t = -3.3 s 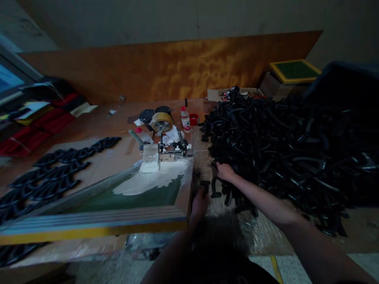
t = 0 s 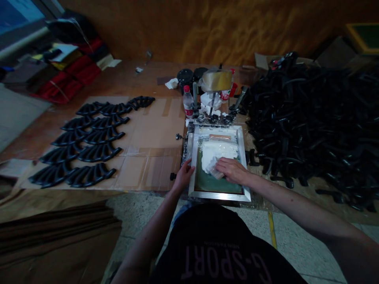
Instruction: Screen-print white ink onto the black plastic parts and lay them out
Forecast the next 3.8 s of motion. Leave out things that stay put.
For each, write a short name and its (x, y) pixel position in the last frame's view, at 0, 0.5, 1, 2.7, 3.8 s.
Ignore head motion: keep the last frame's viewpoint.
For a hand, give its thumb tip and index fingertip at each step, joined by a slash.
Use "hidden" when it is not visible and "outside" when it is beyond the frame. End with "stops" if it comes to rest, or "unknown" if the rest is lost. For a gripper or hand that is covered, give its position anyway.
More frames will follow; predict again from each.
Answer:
aluminium screen-printing frame with green mesh: (219, 162) (219, 163) (235, 136) (224, 163) (220, 164)
small ink-covered squeegee: (214, 168) (213, 159) (218, 116) (218, 116) (211, 145)
left hand: (194, 167)/(192, 159) (195, 167)/(191, 159) (184, 127)/(190, 127) (189, 159)/(192, 156) (194, 167)/(190, 157)
right hand: (223, 172)/(217, 172) (215, 163)/(210, 160) (234, 150)/(236, 153) (246, 147)/(244, 148) (213, 150)/(208, 142)

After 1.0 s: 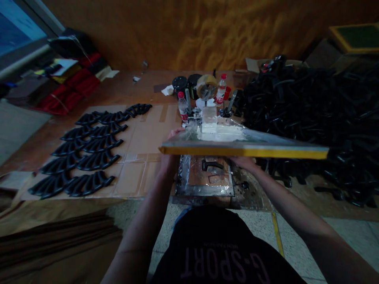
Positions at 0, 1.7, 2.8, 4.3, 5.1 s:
aluminium screen-printing frame with green mesh: (228, 138) (219, 165) (217, 166) (226, 132) (226, 157)
small ink-covered squeegee: (209, 119) (209, 119) (203, 148) (210, 124) (210, 124)
black plastic handle: hidden hidden hidden (163, 174) (155, 175)
left hand: (177, 132)/(184, 131) (184, 163)/(188, 159) (191, 170)/(187, 160) (166, 163)/(164, 168) (177, 149)/(188, 153)
right hand: (229, 151)/(231, 154) (240, 148)/(239, 149) (208, 153)/(203, 145) (243, 151)/(246, 149) unknown

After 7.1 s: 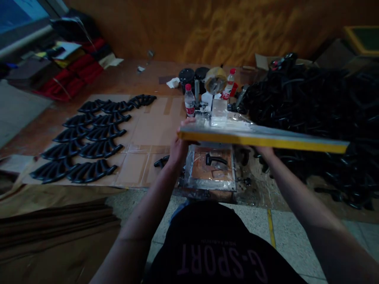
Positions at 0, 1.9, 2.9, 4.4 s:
aluminium screen-printing frame with green mesh: (243, 133) (224, 159) (220, 159) (243, 128)
small ink-covered squeegee: (219, 112) (219, 112) (212, 158) (220, 111)
black plastic handle: (245, 156) hidden hidden (148, 171)
black plastic handle: hidden hidden (252, 148) (243, 154)
left hand: (183, 123)/(195, 124) (190, 154)/(194, 152) (194, 164)/(192, 156) (156, 170)/(155, 181)
right hand: (248, 135)/(246, 136) (253, 151)/(245, 152) (216, 161)/(212, 158) (246, 160)/(244, 155)

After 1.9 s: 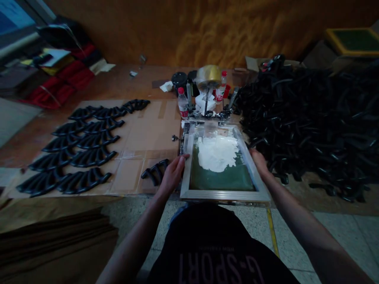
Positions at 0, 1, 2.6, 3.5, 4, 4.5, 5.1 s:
aluminium screen-printing frame with green mesh: (219, 160) (216, 161) (236, 129) (232, 136) (215, 162) (216, 161) (222, 158)
small ink-covered squeegee: (211, 130) (206, 161) (211, 113) (211, 113) (209, 138) (210, 161) (213, 112)
black plastic handle: hidden (246, 148) (237, 155) (208, 161) hidden hidden hidden
left hand: (184, 158)/(189, 155) (190, 167)/(187, 159) (151, 175)/(150, 187) (176, 126)/(189, 133) (190, 169)/(187, 161) (190, 169)/(188, 163) (183, 155)/(187, 154)
right hand: (247, 151)/(239, 153) (211, 163)/(207, 161) (241, 160)/(239, 155) (214, 168)/(208, 161) (213, 143)/(213, 132) (216, 166)/(211, 168) (229, 122)/(229, 114)

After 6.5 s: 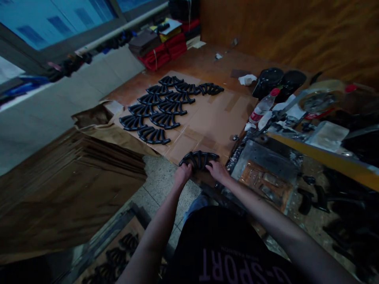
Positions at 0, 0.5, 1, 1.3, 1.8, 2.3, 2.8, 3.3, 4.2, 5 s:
aluminium screen-printing frame with green mesh: (332, 158) (332, 158) (332, 158) (332, 158) (332, 158) (332, 158) (332, 158) (332, 158) (292, 187) (269, 187)
small ink-covered squeegee: (327, 137) (327, 137) (327, 137) (327, 137) (327, 137) (327, 137) (327, 137) (327, 137) (327, 137) (287, 197)
black plastic handle: (211, 159) (214, 153) (211, 140) (216, 110) (215, 103) (211, 101) (213, 104) stops
black plastic handle: (205, 159) (208, 152) (206, 139) (212, 108) (211, 101) (208, 100) (210, 102) stops
black plastic handle: (199, 159) (202, 149) (200, 135) (208, 102) (208, 97) (204, 96) (207, 101) stops
black plastic handle: (193, 159) (195, 146) (194, 130) (202, 98) (203, 94) (200, 93) (204, 100) stops
black plastic handle: (187, 160) (189, 146) (187, 131) (196, 97) (198, 93) (196, 93) (201, 99) stops
black plastic handle: (305, 200) (305, 200) (305, 200) hidden hidden hidden hidden (341, 234) hidden hidden
left hand: (189, 164)/(188, 168) (200, 159)/(196, 153) (205, 149)/(204, 141) (209, 118)/(210, 110) (209, 110)/(209, 104) (207, 108)/(205, 101) (208, 127)/(206, 122) unknown
right hand: (207, 165)/(210, 163) (208, 167)/(212, 164) (207, 164)/(209, 154) (207, 168)/(206, 151) stops

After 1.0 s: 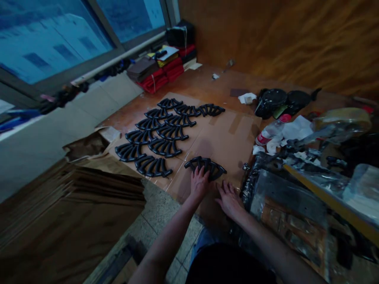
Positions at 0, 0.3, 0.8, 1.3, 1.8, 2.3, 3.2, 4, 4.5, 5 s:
aluminium screen-printing frame with green mesh: (343, 201) (343, 201) (343, 201) (343, 201) (343, 201) (343, 201) (327, 235) (293, 227) (311, 245) outside
small ink-covered squeegee: (364, 188) (364, 188) (364, 188) (364, 188) (364, 188) (364, 188) (364, 188) (337, 274) (354, 237) outside
black plastic handle: (219, 171) (220, 135) (218, 126) (214, 124) (216, 127) stops
black plastic handle: (213, 169) (216, 132) (213, 124) (210, 123) (212, 126) stops
black plastic handle: (206, 166) (211, 127) (209, 120) (206, 120) (209, 125) stops
black plastic handle: (199, 163) (205, 125) (204, 119) (202, 118) (205, 124) stops
black plastic handle: (191, 164) (198, 124) (200, 118) (197, 118) (203, 124) stops
black plastic handle: (344, 248) hidden hidden hidden hidden outside hidden hidden hidden (307, 241)
left hand: (212, 181)/(210, 170) (213, 142)/(213, 134) (212, 132)/(210, 126) (209, 131)/(207, 123) (213, 152)/(209, 146) unknown
right hand: (216, 199)/(217, 186) (215, 202)/(212, 181) stops

